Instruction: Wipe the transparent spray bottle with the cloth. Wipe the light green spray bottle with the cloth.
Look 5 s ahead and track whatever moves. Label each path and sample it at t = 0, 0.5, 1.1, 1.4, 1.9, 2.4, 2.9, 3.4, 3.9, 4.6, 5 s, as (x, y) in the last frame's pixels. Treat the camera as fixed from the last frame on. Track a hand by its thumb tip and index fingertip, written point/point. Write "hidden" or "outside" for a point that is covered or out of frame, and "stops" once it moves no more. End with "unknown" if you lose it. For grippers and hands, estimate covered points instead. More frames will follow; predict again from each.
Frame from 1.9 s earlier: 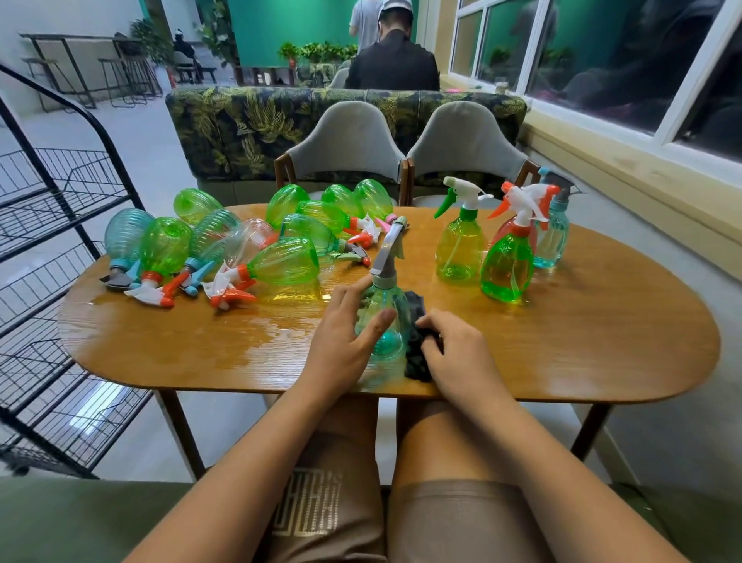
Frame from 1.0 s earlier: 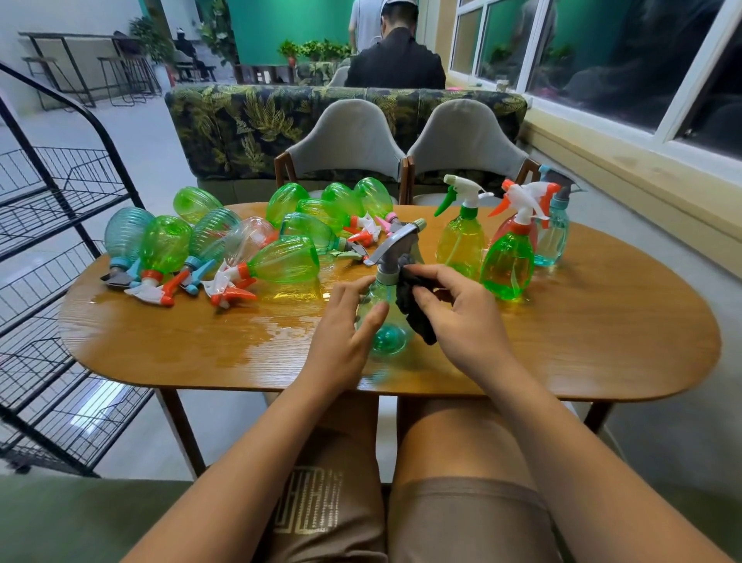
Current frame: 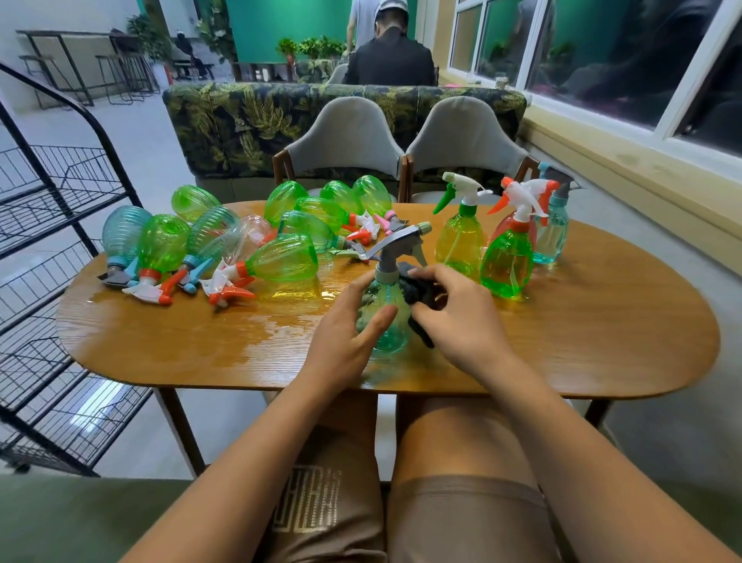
transparent teal spray bottle with grey trigger: (386, 302) (386, 301) (388, 304) (391, 305) (391, 303) (407, 256) (448, 246) (468, 232) stops
black cloth: (420, 300) (420, 332) (424, 307) (425, 310) (429, 337) (423, 322) (425, 321) (423, 322) (422, 317) stops
light green spray bottle with white and orange trigger: (275, 261) (275, 261) (275, 261) (275, 261) (275, 261) (275, 261) (275, 261) (275, 261) (275, 261) (289, 261) (293, 260)
left hand: (393, 305)/(377, 270) (389, 305)/(376, 269) (397, 311)/(385, 274) (399, 314)/(384, 273) (402, 312)/(384, 273) (417, 257)/(395, 236) (462, 254)/(439, 227) (482, 243)/(459, 217) (443, 265)/(431, 217) (300, 283)/(294, 223) (299, 285)/(299, 227)
right hand: (416, 304)/(410, 275) (425, 332)/(412, 305) (420, 307)/(416, 273) (424, 302)/(413, 278) (429, 329)/(416, 307) (431, 324)/(422, 303) stops

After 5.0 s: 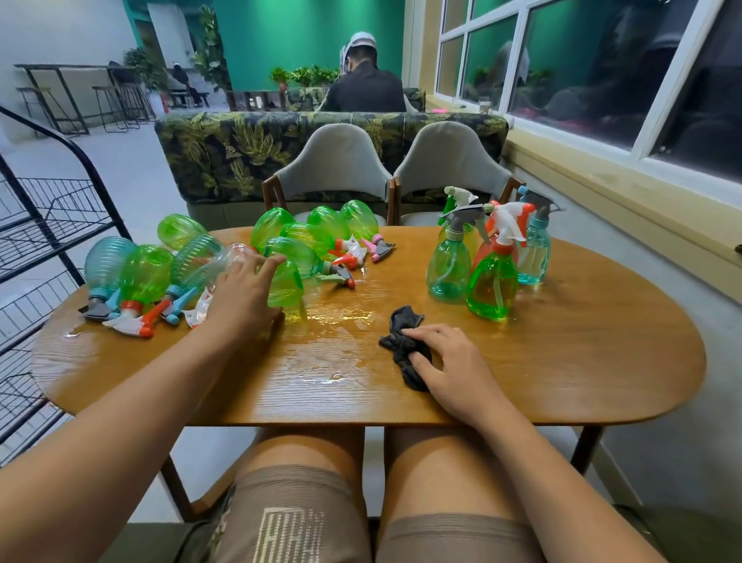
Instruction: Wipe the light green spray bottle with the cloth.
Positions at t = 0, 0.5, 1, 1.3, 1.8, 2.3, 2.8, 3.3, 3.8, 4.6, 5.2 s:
black cloth: (403, 345) (404, 345) (403, 345) (402, 345) (402, 346) (376, 311) (380, 340) (366, 365) (388, 347) (421, 332) (428, 330)
light green spray bottle with white and orange trigger: (278, 288) (328, 317) (347, 322) (348, 328) (351, 328) (354, 331) (354, 332) (352, 324) (355, 330) (353, 333) (337, 334)
left hand: (284, 313)/(283, 255) (338, 340)/(332, 274) (358, 330)/(353, 275) (364, 331)/(352, 275) (376, 324)/(333, 289) (361, 309)/(337, 283) (363, 304)/(337, 282) (365, 307)/(338, 283) (365, 307)/(338, 283) (373, 315)/(334, 285) (343, 316)/(302, 303)
right hand: (414, 351)/(404, 326) (415, 352)/(405, 328) (414, 353)/(403, 328) (414, 355)/(403, 332) (411, 362)/(406, 344) (386, 325)/(373, 297) (389, 372)/(380, 349) (364, 406)/(347, 387) (404, 367)/(389, 349) (439, 342)/(423, 326) (382, 357)/(392, 348)

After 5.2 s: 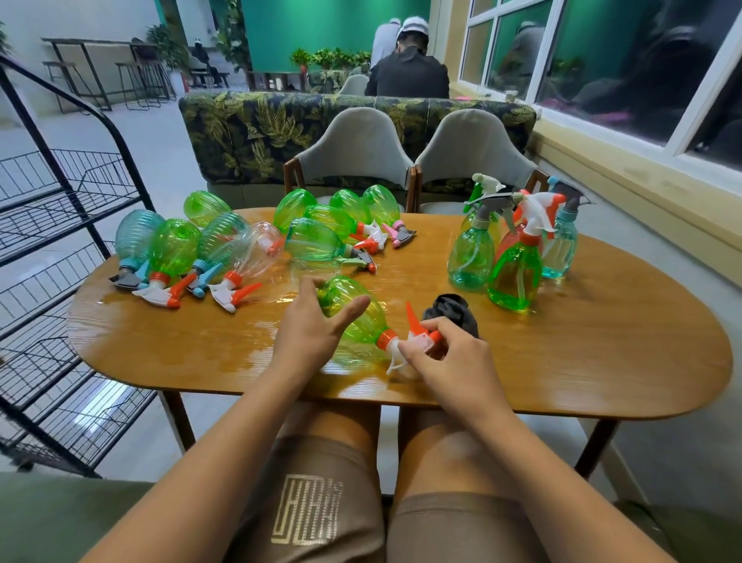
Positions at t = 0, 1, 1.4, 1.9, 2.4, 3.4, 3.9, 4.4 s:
black cloth: (451, 316) (451, 316) (440, 314) (400, 315) (386, 324) (401, 326) (376, 337) (405, 340)
light green spray bottle with white and orange trigger: (359, 315) (360, 302) (363, 300) (357, 300) (359, 300) (362, 301) (360, 297) (365, 301)
left hand: (368, 297)/(325, 283) (372, 298)/(340, 257) (372, 300)/(340, 256) stops
right hand: (405, 339)/(415, 331) (403, 359)/(400, 328) (435, 330)/(430, 309) (403, 327)/(397, 312) (390, 344)/(378, 317) (409, 337)/(405, 315) (368, 361)/(356, 335) (413, 362)/(400, 336)

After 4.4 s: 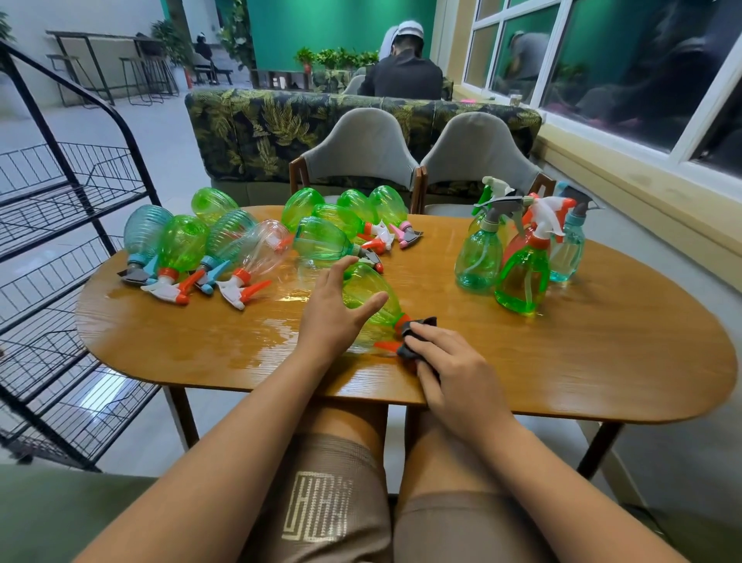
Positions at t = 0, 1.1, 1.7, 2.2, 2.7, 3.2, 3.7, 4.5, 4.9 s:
black cloth: (415, 340) (412, 338) (451, 329) (450, 334) (451, 331) (447, 332) (447, 328) (442, 316) (432, 293)
light green spray bottle with white and orange trigger: (374, 301) (376, 299) (379, 296) (387, 303) (382, 295) (379, 282) (390, 297) (401, 304) (399, 304)
left hand: (387, 293)/(356, 255) (386, 295)/(355, 258) (391, 298)/(359, 254) (362, 317)/(407, 272) (364, 312)/(397, 263) (399, 300)/(373, 256) (411, 314)/(380, 273) (420, 323)/(390, 274) (420, 328)/(398, 272)
right hand: (422, 363)/(410, 336) (420, 355)/(406, 333) (452, 345)/(444, 327) (441, 356)/(440, 324) (444, 355)/(441, 323) (444, 355)/(441, 324) (454, 339)/(440, 316) (443, 323)/(428, 283) (436, 288)/(422, 255)

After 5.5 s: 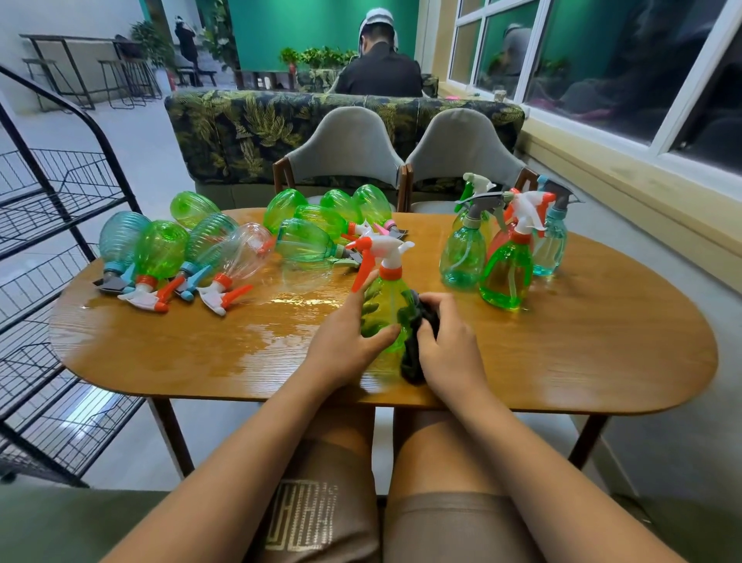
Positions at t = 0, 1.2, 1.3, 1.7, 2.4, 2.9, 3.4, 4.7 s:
black cloth: (416, 337) (412, 286) (413, 288) (422, 324) (421, 316) (414, 294) (419, 329) (419, 295)
left hand: (398, 326)/(376, 265) (401, 316)/(380, 269) (401, 316)/(381, 268) (398, 315)/(381, 273) (399, 311)/(382, 270) (403, 321)/(383, 277) (397, 318)/(376, 279) (408, 331)/(384, 275)
right hand: (423, 322)/(418, 302) (411, 272)/(417, 246) (415, 278)/(416, 249) (423, 315)/(412, 294) (423, 313)/(415, 290) (420, 286)/(412, 265) (420, 335)/(413, 326) (426, 297)/(418, 288)

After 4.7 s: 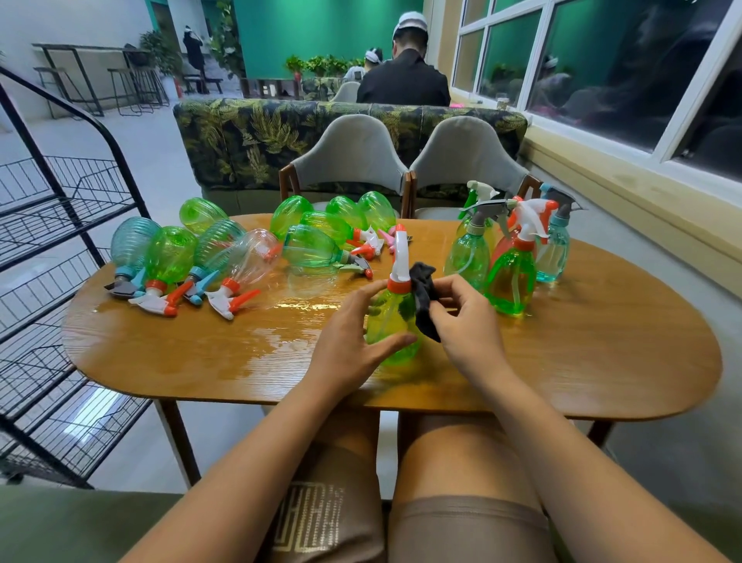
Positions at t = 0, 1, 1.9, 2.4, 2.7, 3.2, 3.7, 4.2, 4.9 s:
black cloth: (424, 301) (425, 300) (422, 337) (426, 318) (421, 297) (432, 313) (428, 329) (424, 301) (422, 334)
right hand: (430, 302)/(423, 293) (432, 294)/(430, 279) (430, 343)/(419, 322) (427, 328)/(415, 300) (424, 298)/(414, 267) (439, 326)/(423, 304) (432, 344)/(425, 338) (436, 308)/(420, 281) (431, 350)/(419, 329)

